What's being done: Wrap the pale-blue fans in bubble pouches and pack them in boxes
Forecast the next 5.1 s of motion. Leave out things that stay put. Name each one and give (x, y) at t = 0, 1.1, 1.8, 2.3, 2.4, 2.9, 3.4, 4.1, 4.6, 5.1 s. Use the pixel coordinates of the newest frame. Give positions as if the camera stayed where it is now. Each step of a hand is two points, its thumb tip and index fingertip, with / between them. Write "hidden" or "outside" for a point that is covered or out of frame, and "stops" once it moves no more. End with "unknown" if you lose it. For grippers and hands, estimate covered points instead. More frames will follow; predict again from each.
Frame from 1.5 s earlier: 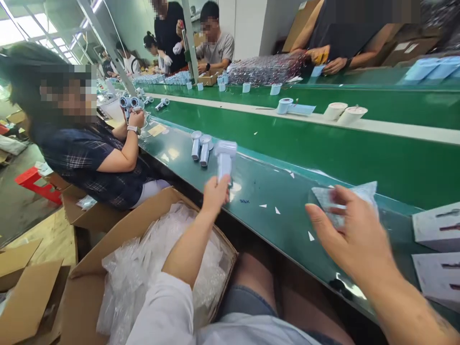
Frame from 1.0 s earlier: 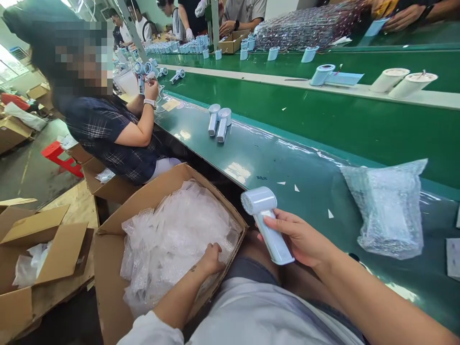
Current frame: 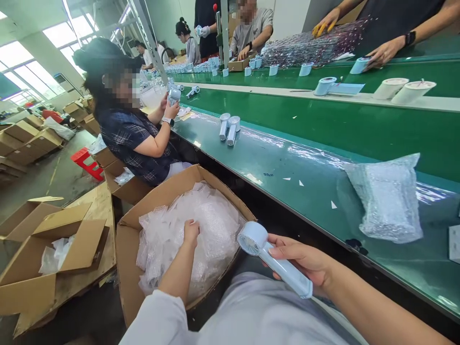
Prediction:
pale-blue handheld fan: (272, 257) (251, 262) (265, 265) (275, 264) (274, 262) (280, 288) (306, 315) (336, 170) (344, 183) (344, 183)
pale-blue handheld fan: (233, 129) (233, 129) (233, 129) (233, 129) (233, 129) (233, 129) (233, 129) (233, 126) (259, 195) (266, 248)
clear bubble pouch: hidden (222, 238) (241, 229) (243, 216) (246, 217) (272, 265) (306, 308) (334, 166) (343, 181) (343, 181)
left hand: (202, 216)/(198, 218) (232, 251)/(235, 243) (236, 239)/(235, 244) (248, 258)/(258, 261) (249, 256)/(258, 260) (264, 265)/(263, 270) (345, 284)/(344, 294) (240, 132)/(235, 138) (235, 216)/(231, 220) unknown
right hand: (269, 255)/(260, 244) (254, 265)/(238, 234) (265, 267)/(248, 246) (266, 248)/(264, 242) (266, 244)/(267, 246) (288, 278)/(310, 289) (336, 246)/(326, 274) (326, 175)/(338, 161) (253, 187)/(253, 190) (264, 238)/(254, 226)

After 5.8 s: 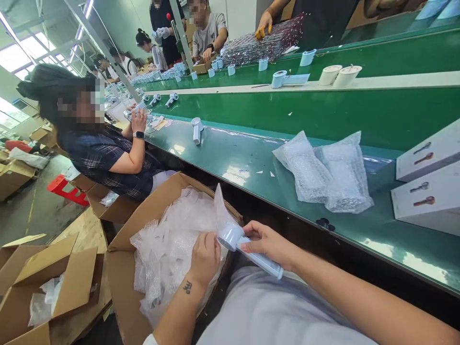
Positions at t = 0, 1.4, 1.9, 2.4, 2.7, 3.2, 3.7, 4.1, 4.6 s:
pale-blue handheld fan: (248, 249) (257, 245) (257, 164) (269, 154) (273, 162) stops
pale-blue handheld fan: (197, 129) (197, 129) (197, 129) (202, 128) (223, 187) (258, 228) (251, 231) (253, 239) (252, 240)
clear bubble pouch: (223, 213) (253, 242) (255, 163) (269, 154) (273, 162) stops
left hand: (214, 241)/(219, 237) (242, 228)/(251, 229) (193, 140)/(193, 140) (205, 132)/(209, 139) (223, 204)/(221, 204) (224, 227)/(219, 228) (185, 221)/(186, 227) (217, 244)/(218, 243) (224, 239)/(219, 236)
right hand: (239, 249)/(243, 238) (270, 208)/(257, 230) (252, 166)/(263, 152) (256, 169)/(260, 153) (218, 181)/(224, 183) (248, 219)/(251, 221) (243, 223)/(244, 224) (245, 229)/(247, 230) (246, 228)/(246, 231)

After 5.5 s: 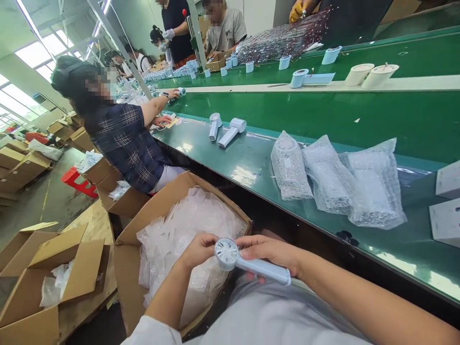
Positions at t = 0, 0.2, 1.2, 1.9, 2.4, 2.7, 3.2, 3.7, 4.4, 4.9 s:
pale-blue handheld fan: (250, 262) (253, 256) (264, 263) (265, 255) (260, 202) (267, 163) stops
pale-blue handheld fan: (232, 132) (232, 132) (232, 132) (232, 132) (232, 132) (233, 128) (219, 181) (262, 237) (252, 247) (233, 258)
clear bubble pouch: (210, 264) (219, 242) (242, 246) (257, 249) (259, 203) (267, 163) stops
left hand: (223, 248)/(218, 247) (219, 232)/(218, 236) (246, 247)/(249, 251) (229, 230)/(229, 232) (259, 163)/(259, 174) (232, 140)/(228, 135) (220, 209)/(211, 205) (221, 210)/(217, 211) (207, 232)/(203, 229) (202, 235)/(203, 241)
right hand: (240, 255)/(230, 246) (240, 246)/(241, 243) (251, 245)/(249, 250) (293, 264)/(299, 272) (241, 189)/(238, 174) (262, 159)/(266, 138) (213, 175)/(214, 180) (255, 227)/(255, 233) (240, 239)/(243, 239) (233, 254)/(229, 249)

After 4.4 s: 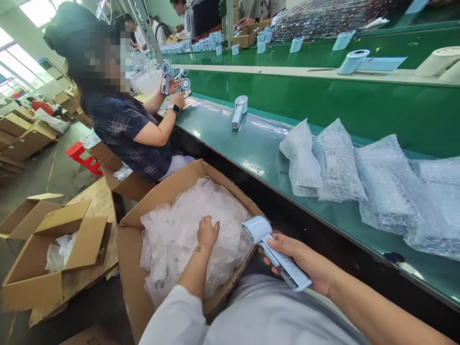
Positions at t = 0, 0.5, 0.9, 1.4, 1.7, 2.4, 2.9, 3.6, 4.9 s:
pale-blue handheld fan: (275, 252) (257, 264) (266, 271) (289, 293) (297, 279) (288, 271) (281, 267) (293, 279) hidden
clear bubble pouch: hidden (211, 255) (223, 271) (259, 235) (249, 229) (245, 239) (249, 234) (269, 246) hidden
left hand: (214, 225)/(210, 221) (214, 229)/(214, 236) (241, 258)/(234, 263) (248, 259)/(246, 249) (236, 236)/(228, 237) (243, 236)/(247, 238) (235, 239)/(241, 232) (271, 253)/(282, 251) unknown
right hand: (261, 241)/(262, 241) (258, 260)/(248, 251) (265, 273)/(243, 254) (295, 294)/(257, 265) (306, 280)/(264, 251) (278, 265)/(261, 249) (269, 259)/(270, 244) (262, 261)/(268, 245) unknown

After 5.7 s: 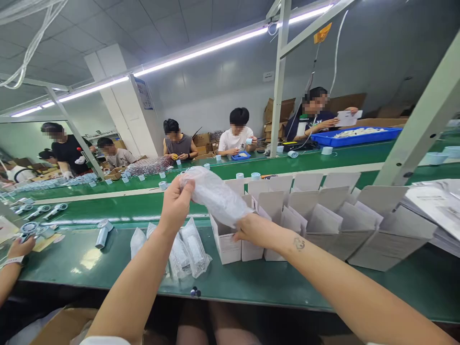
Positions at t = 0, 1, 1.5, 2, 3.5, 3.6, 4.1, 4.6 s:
pale-blue fan in bubble pouch: (195, 247) (195, 247) (195, 247) (195, 247) (249, 214) (254, 220) (245, 218) (234, 234)
pale-blue handheld fan: (217, 198) (225, 233) (185, 193) (185, 191) hidden hidden hidden hidden
clear bubble pouch: (214, 196) (224, 230) (184, 190) (185, 188) hidden hidden hidden hidden
white fan box: hidden (227, 240) (185, 193) (185, 192) (193, 191) stops
white fan box: (252, 246) (247, 234) (239, 231) (232, 229) (240, 252) (236, 253) (235, 251) (233, 245)
left hand: (195, 182)/(197, 180) (223, 245)/(227, 233) (178, 194)/(181, 189) (185, 196)/(190, 197) (244, 223)/(250, 205) (248, 236)/(252, 207) (226, 242)/(221, 226) (230, 252)/(223, 224)

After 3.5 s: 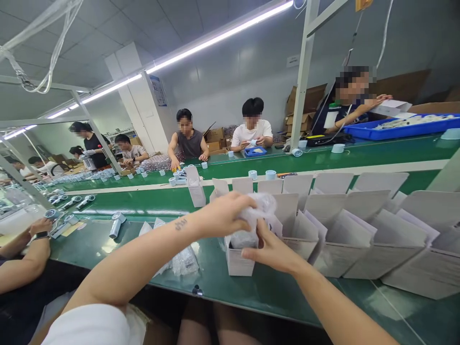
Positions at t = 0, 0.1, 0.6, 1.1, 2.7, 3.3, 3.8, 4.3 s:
pale-blue fan in bubble pouch: (255, 216) (261, 222) (252, 219) (239, 235) (211, 184) stops
pale-blue handheld fan: (184, 257) (184, 257) (184, 257) (184, 257) (184, 257) (168, 213) (210, 219) (209, 227)
clear bubble pouch: (184, 257) (184, 257) (184, 257) (184, 257) (184, 257) (169, 214) (210, 220) (209, 225)
white fan box: (241, 256) (237, 257) (236, 254) (235, 247) (206, 183) stops
white fan box: (219, 192) (219, 192) (219, 192) (219, 192) (211, 221) (212, 231) stops
left hand: (247, 225)/(255, 207) (250, 240)/(258, 209) (227, 243)/(224, 226) (232, 254)/(226, 224) (180, 205)/(183, 201) (156, 210)/(155, 204) (202, 212)/(207, 211) (206, 246)/(206, 224)
right hand: (239, 247)/(237, 224) (237, 238)/(233, 226) (241, 226)/(241, 226) (245, 250)/(238, 226) (225, 229)/(217, 216) (220, 241)/(215, 217) unknown

